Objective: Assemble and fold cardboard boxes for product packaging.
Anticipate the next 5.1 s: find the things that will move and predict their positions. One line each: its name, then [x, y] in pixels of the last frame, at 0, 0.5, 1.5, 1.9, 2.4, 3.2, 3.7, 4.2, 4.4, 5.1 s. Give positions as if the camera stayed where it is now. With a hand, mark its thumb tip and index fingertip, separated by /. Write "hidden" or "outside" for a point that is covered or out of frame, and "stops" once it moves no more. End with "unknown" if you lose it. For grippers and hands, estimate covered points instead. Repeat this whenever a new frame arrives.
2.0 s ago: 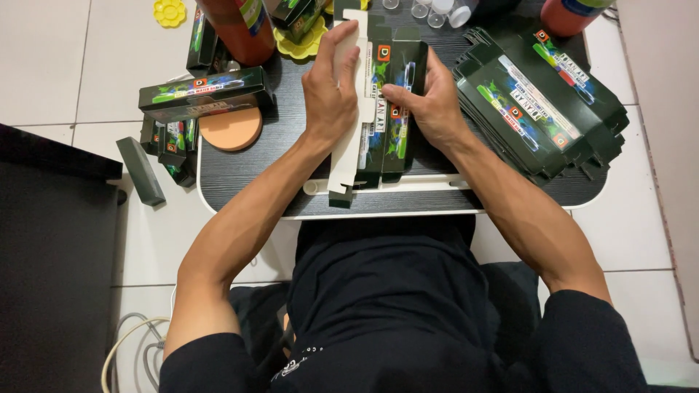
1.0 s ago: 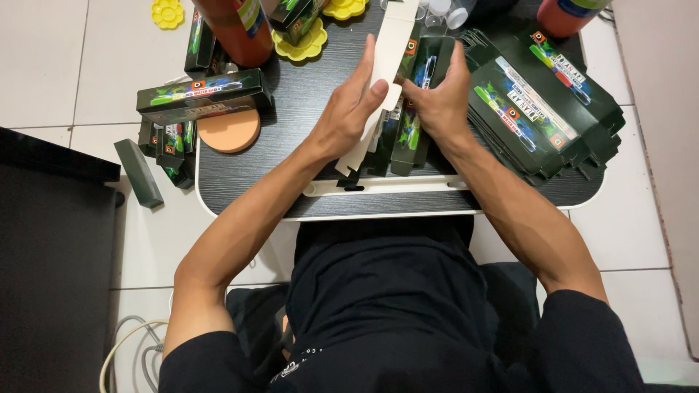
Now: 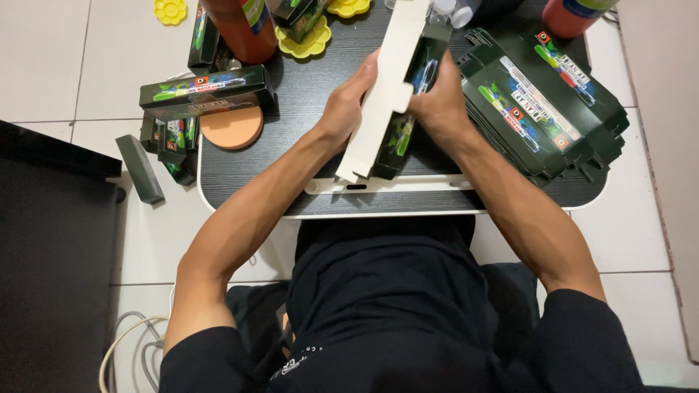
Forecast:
dark green printed cardboard box blank with white inside: [395, 96] [394, 95] [373, 112] [386, 93] [377, 70] [393, 69] [385, 71] [416, 40] [427, 36] [420, 53]
left hand: [370, 63]/[390, 45] [395, 71]/[366, 96] [347, 49]/[334, 86] [366, 61]/[359, 96] [349, 54]/[349, 94] [399, 88]/[367, 23] [378, 84]/[386, 115] [346, 45]/[377, 36] [396, 94]/[385, 50] [382, 75]/[378, 40]
right hand: [386, 94]/[411, 50] [447, 39]/[415, 28] [381, 89]/[372, 72] [398, 57]/[398, 65] [415, 31]/[405, 47] [398, 62]/[421, 43] [398, 53]/[408, 51] [435, 32]/[445, 31] [440, 34]/[450, 26] [458, 24]/[461, 19]

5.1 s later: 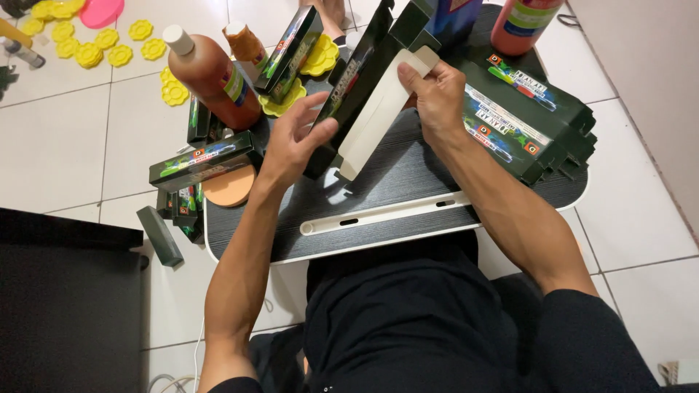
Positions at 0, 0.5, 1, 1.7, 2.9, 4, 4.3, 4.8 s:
dark green printed cardboard box blank with white inside: [369, 96] [368, 89] [337, 107] [354, 93] [356, 134] [359, 140] [356, 135] [356, 130]
left hand: [331, 123]/[329, 93] [354, 147]/[323, 109] [307, 101]/[310, 110] [313, 103]/[292, 103] [295, 100]/[287, 85] [310, 105]/[309, 101] [295, 96]/[289, 85] [306, 99]/[304, 98]
right hand: [399, 65]/[403, 59] [389, 74]/[392, 72] [358, 101]/[360, 66] [384, 74]/[345, 80] [370, 110]/[365, 95] [371, 117]/[365, 95] [368, 115]/[362, 90] [370, 108]/[365, 82]

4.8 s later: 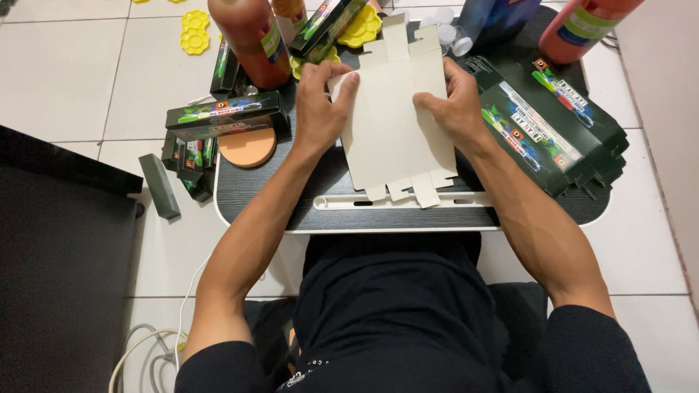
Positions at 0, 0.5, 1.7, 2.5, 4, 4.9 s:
dark green printed cardboard box blank with white inside: [398, 118] [399, 124] [394, 142] [392, 136] [388, 143] [387, 158]
left hand: [353, 76]/[351, 75] [346, 75]/[343, 65] [364, 94]/[364, 82] [353, 70]/[354, 60] [366, 88]/[338, 36] [374, 98]/[371, 82]
right hand: [417, 98]/[417, 70] [413, 104]/[411, 74] [398, 116]/[395, 87] [400, 110]/[399, 80] [396, 110]/[389, 92] [392, 107]/[386, 103]

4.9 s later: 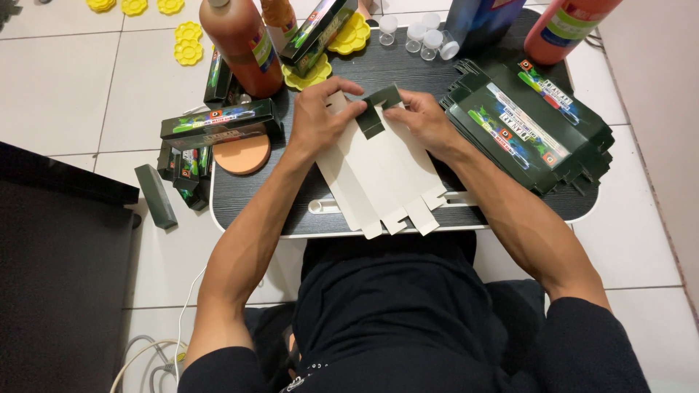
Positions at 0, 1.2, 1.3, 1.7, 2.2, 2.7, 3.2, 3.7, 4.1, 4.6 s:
dark green printed cardboard box blank with white inside: [379, 162] [379, 160] [379, 158] [380, 155] [378, 158] [379, 160] [374, 150] [373, 149] [373, 145] [374, 152]
left hand: [365, 103]/[361, 88] [348, 78]/[350, 71] [343, 78]/[339, 65] [359, 85]/[354, 75] [349, 80]/[348, 74] [380, 107]/[358, 98] [377, 87]/[365, 94] [376, 74]/[357, 86] [370, 76]/[367, 37] [387, 87]/[388, 85]
right hand: [383, 112]/[376, 108] [385, 112]/[378, 109] [385, 111]/[378, 109] [387, 107]/[380, 103] [383, 114]/[379, 111] [387, 107]/[383, 108] [394, 100]/[388, 97] [391, 96]/[389, 92] [397, 90]/[393, 97] [397, 91]/[394, 103]

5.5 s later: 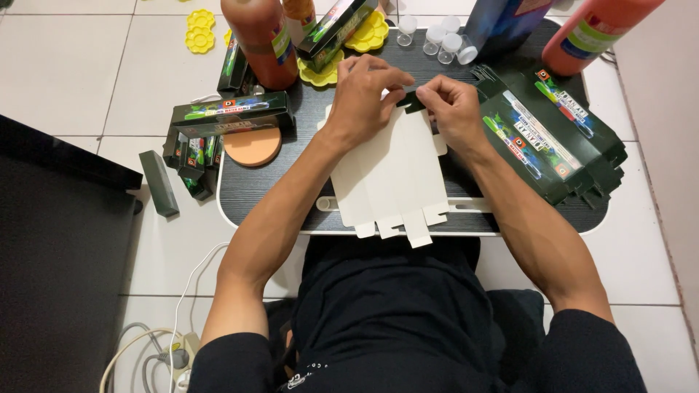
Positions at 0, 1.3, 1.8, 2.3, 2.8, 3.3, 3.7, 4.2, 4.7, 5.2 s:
dark green printed cardboard box blank with white inside: [388, 162] [389, 155] [384, 153] [383, 154] [381, 155] [375, 155] [381, 150] [402, 137] [429, 101] [427, 82]
left hand: [403, 93]/[412, 81] [419, 93]/[413, 85] [412, 78]/[401, 73] [413, 85]/[402, 82] [410, 93]/[402, 92] [410, 93]/[402, 94] [410, 84]/[404, 81] [374, 49]/[369, 34] [390, 85]/[359, 61] [370, 61]/[379, 58]
right hand: [418, 90]/[424, 104] [436, 71]/[419, 88] [408, 100]/[409, 93] [416, 85]/[417, 80] [415, 89]/[419, 87] [411, 96]/[419, 96] [417, 81]/[421, 80] [443, 71]/[454, 65] [499, 48]/[514, 39] [578, 42]/[525, 17]

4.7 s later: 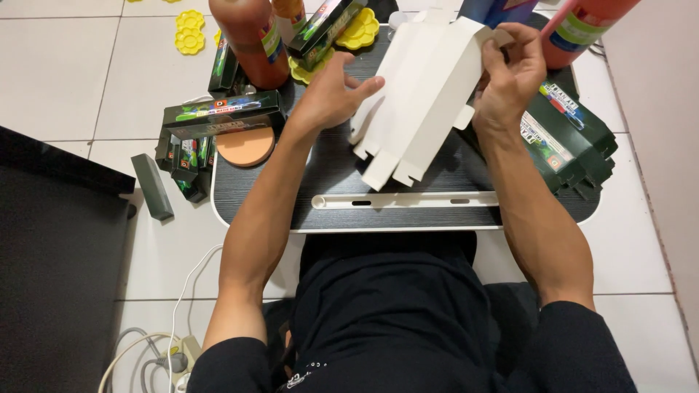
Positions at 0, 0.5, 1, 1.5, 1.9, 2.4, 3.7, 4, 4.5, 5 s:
dark green printed cardboard box blank with white inside: [421, 96] [418, 77] [414, 107] [400, 136] [395, 115] [387, 149] [380, 148] stops
left hand: [381, 80]/[349, 58] [360, 56]/[369, 54] [376, 75]/[382, 77] [384, 91]/[383, 92] [358, 69]/[347, 43] [380, 80]/[385, 84] [390, 84]/[392, 79] [398, 92]/[394, 93] [395, 89]/[390, 90] [394, 85]/[389, 95]
right hand: [488, 40]/[502, 31] [566, 32]/[513, 9] [517, 32]/[460, 38] [450, 54]/[418, 79] [435, 88]/[435, 73] [408, 106]/[410, 114] [404, 103]/[411, 100] [398, 97]/[408, 99] [397, 95]/[405, 94] [403, 90]/[405, 95]

